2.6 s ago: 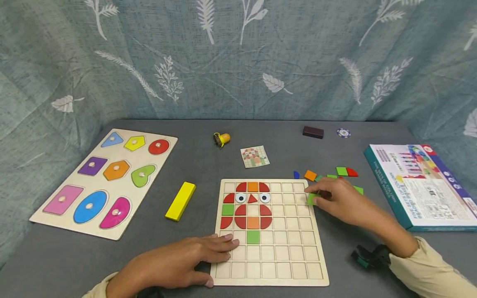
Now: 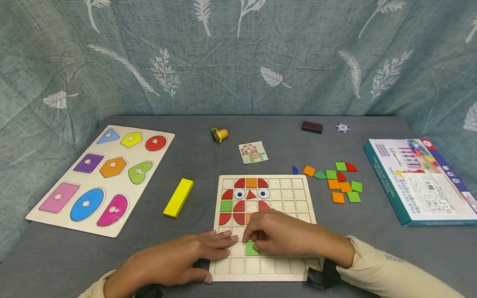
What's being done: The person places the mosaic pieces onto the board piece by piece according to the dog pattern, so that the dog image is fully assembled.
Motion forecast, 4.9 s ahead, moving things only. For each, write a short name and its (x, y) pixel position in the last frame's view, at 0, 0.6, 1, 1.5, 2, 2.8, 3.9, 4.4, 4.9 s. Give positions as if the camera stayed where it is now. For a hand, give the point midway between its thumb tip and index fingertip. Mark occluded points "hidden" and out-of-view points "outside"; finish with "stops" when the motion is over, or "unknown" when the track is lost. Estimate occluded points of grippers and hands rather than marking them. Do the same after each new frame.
green square tile: (331, 174) (331, 174) (331, 174) (331, 174) (331, 174) (329, 176) (280, 207) (265, 236) (253, 256)
right hand: (241, 240) (264, 198) (298, 178) (316, 171) (316, 172) (312, 175) (269, 203) (254, 233) (242, 251)

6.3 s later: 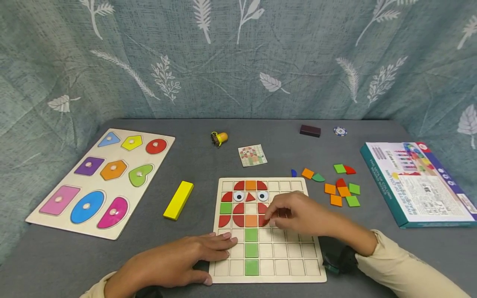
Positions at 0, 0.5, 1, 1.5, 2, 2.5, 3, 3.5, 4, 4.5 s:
orange square tile: (308, 173) (308, 173) (307, 173) (306, 173) (308, 175) (303, 173) (287, 189) (269, 223) (265, 234) (264, 235)
right hand: (258, 219) (277, 190) (292, 172) (295, 171) (296, 172) (292, 168) (276, 185) (257, 216) (253, 228) (251, 226)

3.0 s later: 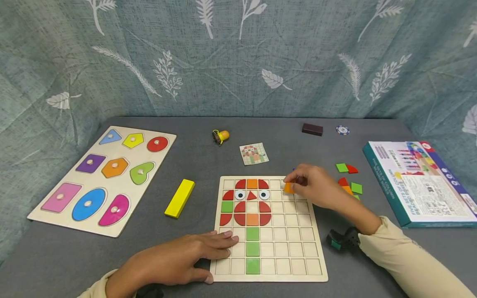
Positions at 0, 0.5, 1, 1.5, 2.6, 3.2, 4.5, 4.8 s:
orange square tile: (289, 188) (270, 221) (267, 233) stops
orange square tile: (331, 189) (331, 189) (331, 189) (331, 189) hidden (331, 189) (323, 189) (312, 194)
right hand: (278, 184) (259, 214) (255, 227) (253, 224) (305, 186) (316, 183) (307, 185) (299, 190)

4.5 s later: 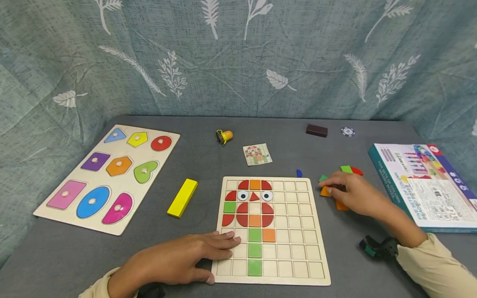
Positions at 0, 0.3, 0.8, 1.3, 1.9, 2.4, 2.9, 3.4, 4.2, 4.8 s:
orange square tile: (326, 191) (316, 196) (302, 208) (287, 221) (274, 241) (269, 249) stops
right hand: (311, 186) (302, 191) (286, 203) (272, 214) (260, 235) (256, 243) (258, 244) (274, 228) (309, 203) (325, 204)

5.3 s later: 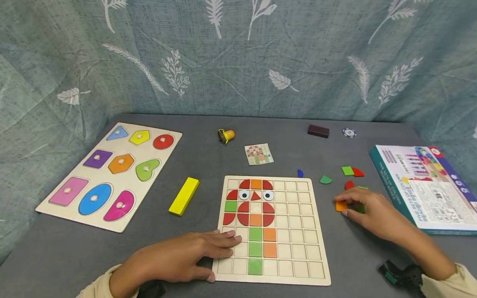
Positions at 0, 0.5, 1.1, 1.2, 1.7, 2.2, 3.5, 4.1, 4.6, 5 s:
orange square tile: (341, 206) (342, 206) (327, 206) (323, 206) (301, 211) (287, 224) (283, 235) stops
right hand: (325, 204) (324, 203) (311, 201) (308, 201) (288, 206) (274, 219) (273, 232) (296, 218) (308, 209) (331, 194)

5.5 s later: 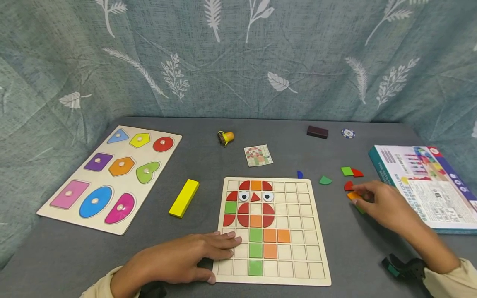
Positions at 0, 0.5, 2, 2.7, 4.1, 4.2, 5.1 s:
orange square tile: (353, 196) (350, 196) (316, 212) (290, 236) (283, 252) stops
right hand: (340, 195) (335, 192) (303, 206) (278, 230) (270, 245) (271, 245) (298, 198)

